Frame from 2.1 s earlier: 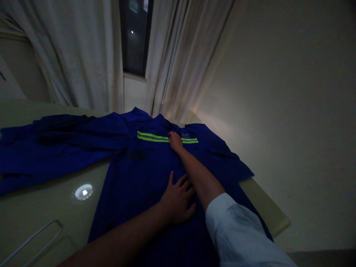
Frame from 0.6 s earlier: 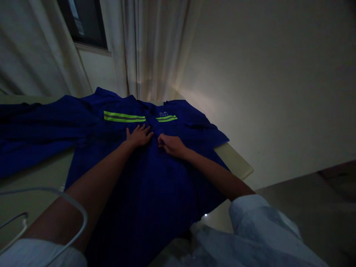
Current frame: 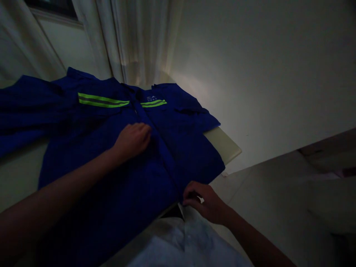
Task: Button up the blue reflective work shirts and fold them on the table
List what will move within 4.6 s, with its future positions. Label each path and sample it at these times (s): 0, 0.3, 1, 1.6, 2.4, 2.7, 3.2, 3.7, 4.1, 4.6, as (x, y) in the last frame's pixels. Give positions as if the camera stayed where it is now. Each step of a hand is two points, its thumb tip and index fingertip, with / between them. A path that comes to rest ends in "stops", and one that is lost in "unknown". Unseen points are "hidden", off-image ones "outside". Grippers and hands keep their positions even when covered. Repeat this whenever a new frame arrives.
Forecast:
left hand: (150, 136)/(150, 135) (169, 201)/(172, 196) (177, 198)/(173, 202) (176, 199)/(178, 198) (175, 193)/(174, 192) (175, 192)/(176, 192) (176, 207)/(180, 204) (178, 216)/(177, 212) (178, 218)/(177, 214) (179, 218)/(175, 215)
right hand: (182, 200)/(183, 199) (183, 198)/(183, 194) (183, 197)/(185, 192) (181, 193)/(184, 193) (182, 192)/(180, 192) (180, 195)/(179, 180) (181, 198)/(174, 193) (180, 200)/(175, 195) (178, 200)/(171, 194) (180, 200)/(176, 195)

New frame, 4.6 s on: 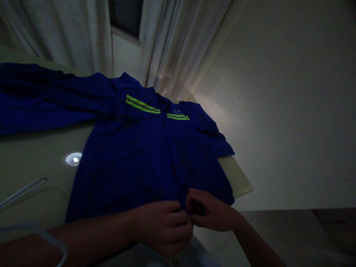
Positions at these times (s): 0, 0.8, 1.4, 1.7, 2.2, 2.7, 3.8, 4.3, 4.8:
left hand: (188, 239)/(184, 234) (189, 215)/(190, 215) (186, 196)/(188, 197) (184, 193)/(187, 197) (190, 218)/(189, 218) (191, 228)/(185, 228) unknown
right hand: (189, 219)/(188, 213) (193, 208)/(195, 210) (192, 203)/(189, 189) (190, 201)/(189, 201) (193, 215)/(189, 207) (190, 203)/(192, 205) (175, 143)/(175, 143) (173, 154)/(168, 149) (172, 156)/(170, 153)

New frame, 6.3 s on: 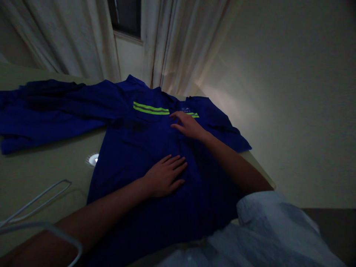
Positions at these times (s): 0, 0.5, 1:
blue reflective work shirt: (164, 159) (175, 167) (179, 171)
left hand: (184, 182)/(189, 164) (190, 239)/(193, 227) (192, 227)/(196, 228)
right hand: (173, 126)/(170, 118) (204, 235)/(211, 219) (205, 234)/(206, 232)

